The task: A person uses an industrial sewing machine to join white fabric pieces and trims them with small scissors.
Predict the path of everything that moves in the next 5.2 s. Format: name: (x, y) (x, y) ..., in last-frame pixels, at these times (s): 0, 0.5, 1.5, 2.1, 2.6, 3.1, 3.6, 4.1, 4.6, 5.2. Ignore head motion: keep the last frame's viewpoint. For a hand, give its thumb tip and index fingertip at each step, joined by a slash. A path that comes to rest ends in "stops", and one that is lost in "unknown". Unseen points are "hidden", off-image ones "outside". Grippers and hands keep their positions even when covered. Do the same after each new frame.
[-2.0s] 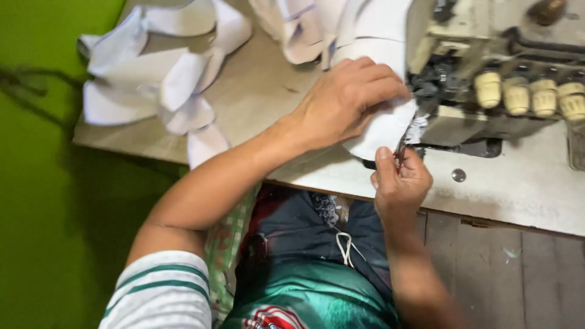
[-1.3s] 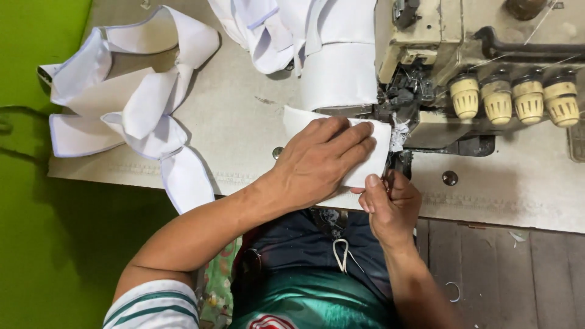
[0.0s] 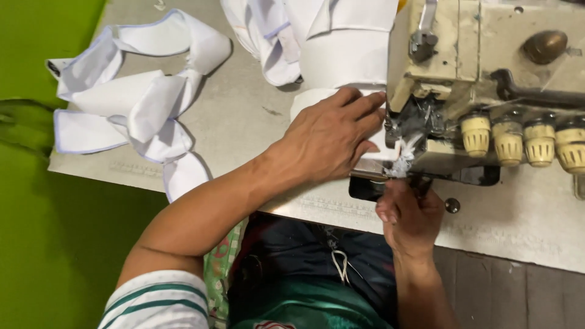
small red-handled thread snips: (416, 186) (382, 238) (294, 241) (227, 232) (227, 231) (234, 230) (243, 216) (223, 231) (212, 226) (211, 224)
white fabric piece: (334, 119) (353, 89) stops
white fabric piece: (186, 177) (186, 177) (204, 231) (193, 253) (196, 258) (201, 256) (203, 252) (186, 262) stops
white fabric piece: (163, 142) (163, 142) (249, 162) (214, 178) (217, 180) (229, 181) (232, 178) (212, 185) (207, 183) (200, 187)
left hand: (380, 145)/(382, 116) (246, 93)/(251, 80) (216, 203)/(222, 201) (184, 226)/(186, 219) (189, 231)/(191, 225) (197, 232)/(201, 227) (199, 229)/(202, 225) (180, 236)/(182, 240) (177, 240)/(177, 248) (179, 244)/(182, 250)
right hand: (399, 184)/(387, 189) (383, 225)/(370, 246) (296, 230)/(280, 240) (225, 220)/(210, 231) (227, 220)/(212, 234) (236, 223)/(226, 236) (246, 211)/(238, 225) (222, 220)/(215, 240) (211, 216)/(203, 235) (215, 218)/(213, 235)

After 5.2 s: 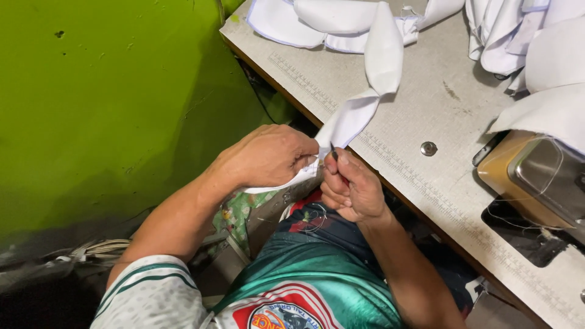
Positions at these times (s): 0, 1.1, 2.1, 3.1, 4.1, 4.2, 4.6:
small red-handled thread snips: (335, 158) (556, 264) (543, 260) (562, 257) (423, 236) (422, 231) (434, 236)
white fabric piece: (292, 177) (506, 219) (481, 190) (498, 170) (548, 132) stops
white fabric piece: (349, 121) (349, 121) (349, 121) (349, 121) (351, 133) (362, 126) (401, 146)
white fabric piece: (384, 50) (384, 50) (384, 50) (384, 50) (384, 50) (384, 50) (422, 98)
left hand: (311, 157)/(305, 164) outside (551, 223)/outside (580, 211)/outside (377, 103)/(364, 81) (377, 97)/(357, 88) (420, 131)/(428, 127)
right hand: (342, 156)/(332, 169) (518, 239)/(513, 257) (524, 244)/(487, 237) (546, 239)/(507, 231) (439, 235)/(409, 230) (436, 231)/(406, 225) (446, 226)/(419, 229)

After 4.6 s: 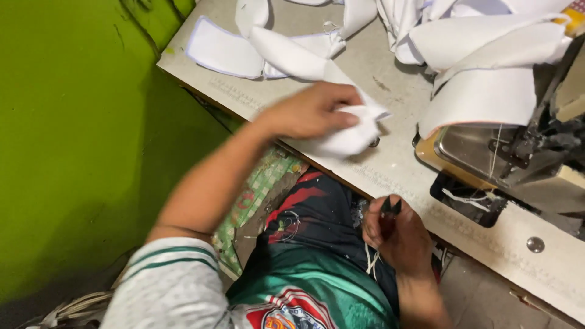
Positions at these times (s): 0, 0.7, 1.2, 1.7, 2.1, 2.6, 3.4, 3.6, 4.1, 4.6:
small red-handled thread snips: (389, 213) (302, 183) (293, 184) (304, 181) (312, 181) (317, 175) (369, 180) (416, 197) (454, 206) (430, 242)
white fabric piece: (480, 101) (480, 101) (480, 101) (480, 101) (480, 101) (480, 101) (480, 101) (480, 101) (480, 101) (477, 82)
white fabric piece: (343, 137) (236, 177) (229, 185) (250, 175) (273, 176) (280, 178) (321, 174) (386, 172) (418, 172) (388, 211)
white fabric piece: (352, 90) (295, 131) (296, 126) (306, 127) (311, 125) (315, 121) (349, 112) stops
left hand: (356, 120)/(364, 115) (261, 156)/(267, 154) (262, 171)/(264, 160) (274, 175)/(278, 159) (287, 173)/(293, 169) (287, 169)/(302, 174) (350, 154)/(348, 150) (428, 155)/(425, 159) (467, 122)/(462, 116) (453, 115)/(453, 113)
right hand: (397, 202)/(375, 210) (307, 172)/(282, 179) (297, 174)/(277, 186) (308, 171)/(287, 182) (317, 171)/(299, 183) (321, 167)/(309, 180) (346, 179)/(354, 173) (395, 186)/(396, 182) (434, 193)/(431, 205) (411, 232)/(414, 237)

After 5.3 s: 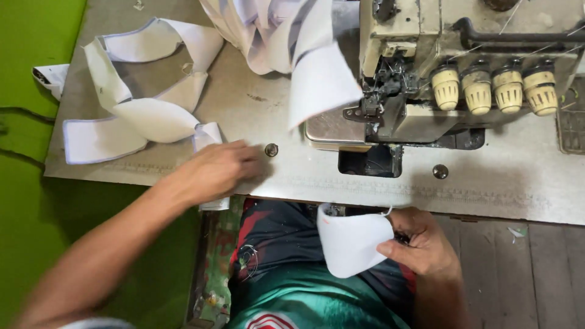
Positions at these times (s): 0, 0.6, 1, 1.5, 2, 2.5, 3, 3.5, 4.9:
small red-handled thread snips: (400, 238) (392, 211) (394, 214) (389, 166) (388, 162) (387, 165) (390, 171) (394, 171) (317, 224)
white fabric piece: (315, 27) (275, 80) (276, 60) (286, 56) stops
white fabric piece: (322, 87) (322, 87) (337, 67) (332, 62) stops
white fabric piece: (354, 240) (349, 201) (356, 208) (350, 152) (351, 142) (355, 139) (358, 136) (352, 128) (294, 79)
white fabric piece: (209, 146) (209, 146) (209, 146) (209, 146) (209, 146) (209, 146) (209, 146) (209, 146) (190, 150)
white fabric piece: (155, 120) (155, 120) (155, 120) (155, 120) (155, 120) (155, 120) (155, 120) (155, 120) (200, 69)
chain of white fabric pieces with lilac edging: (139, 84) (139, 84) (139, 84) (139, 84) (139, 84) (139, 84) (139, 84) (139, 84) (180, 59)
left hand: (247, 173)/(259, 178) (230, 74)/(224, 87) (313, 64)/(345, 29) (346, 129)/(368, 103) (360, 117)/(354, 112) (365, 147)/(370, 128) (370, 148)/(374, 125) (368, 147)/(368, 121) (213, 98)/(202, 74)
right hand: (378, 244)/(372, 239) (372, 210)/(366, 194) (377, 216)/(368, 194) (368, 163)/(365, 164) (369, 159)/(370, 165) (370, 170)/(369, 173) (375, 170)/(368, 181) (376, 169)/(372, 175) (302, 226)/(301, 236)

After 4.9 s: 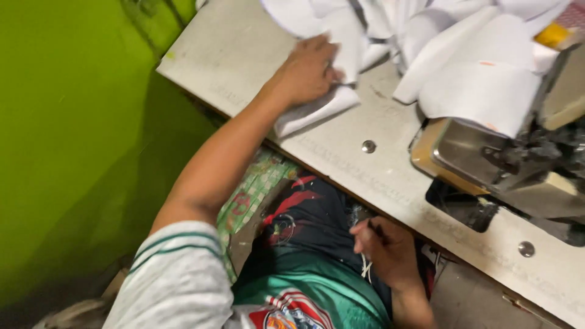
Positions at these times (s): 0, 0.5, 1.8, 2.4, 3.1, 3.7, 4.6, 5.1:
small red-handled thread snips: (377, 233) (362, 207) (299, 162) (300, 158) (294, 181) (290, 170) (306, 155) (420, 203)
white fabric piece: (318, 110) (314, 140) (266, 146) (269, 149) (225, 145) (221, 151) (212, 159) (400, 164)
white fabric piece: (343, 41) (327, 53) (318, 120) (321, 117) (302, 136) stops
chain of white fabric pieces with lilac edging: (324, 23) (318, 30) (304, 57) stops
left hand: (339, 72)/(338, 46) (344, 127)/(339, 114) (272, 148)/(273, 140) (274, 151)/(276, 149) (245, 114)/(253, 118) (243, 122)/(247, 126) (243, 122)/(249, 122) (441, 144)/(434, 142)
right hand: (363, 227)/(354, 235) (362, 203)/(338, 211) (306, 152)/(285, 164) (303, 144)/(292, 162) (299, 169)/(278, 178) (294, 155)/(273, 166) (311, 143)/(295, 155) (400, 184)/(386, 186)

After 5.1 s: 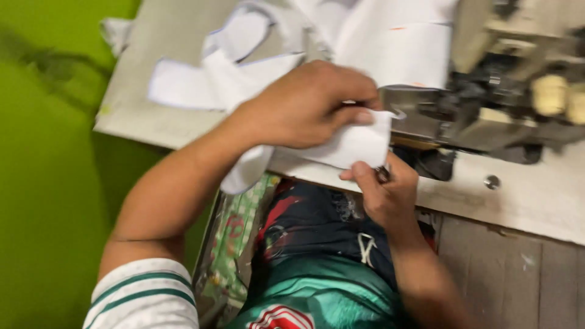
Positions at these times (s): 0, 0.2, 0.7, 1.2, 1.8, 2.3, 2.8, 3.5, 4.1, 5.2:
small red-handled thread snips: (383, 174) (431, 174) (438, 182) (449, 184) (455, 163) (415, 204) (348, 202) (350, 208) (271, 199) (268, 182)
white fabric piece: (352, 144) (405, 147) (398, 150) (403, 148) (402, 115) (394, 63) stops
white fabric piece: (247, 169) (247, 169) (247, 169) (247, 169) (247, 169) (247, 169) (246, 154) (262, 176) (204, 200) (217, 200)
chain of white fabric pieces with lilac edging: (229, 64) (229, 64) (229, 64) (229, 64) (229, 64) (229, 64) (229, 64) (244, 82) (240, 98) (245, 90)
left hand: (373, 117)/(367, 117) (445, 111)/(442, 105) (408, 145)/(435, 128) (426, 142)/(438, 125) (428, 121)/(436, 92) (383, 55)/(384, 44) (223, 133)/(224, 136) (261, 172)/(264, 157) (211, 176)/(200, 172) (224, 162)/(212, 158)
right hand: (359, 163)/(348, 168) (403, 162)/(404, 190) (419, 174)/(408, 198) (429, 173)/(409, 196) (437, 151)/(416, 157) (405, 197)/(386, 199) (370, 200)/(327, 201) (359, 193)/(331, 208) (273, 189)/(256, 205) (271, 173)/(257, 188)

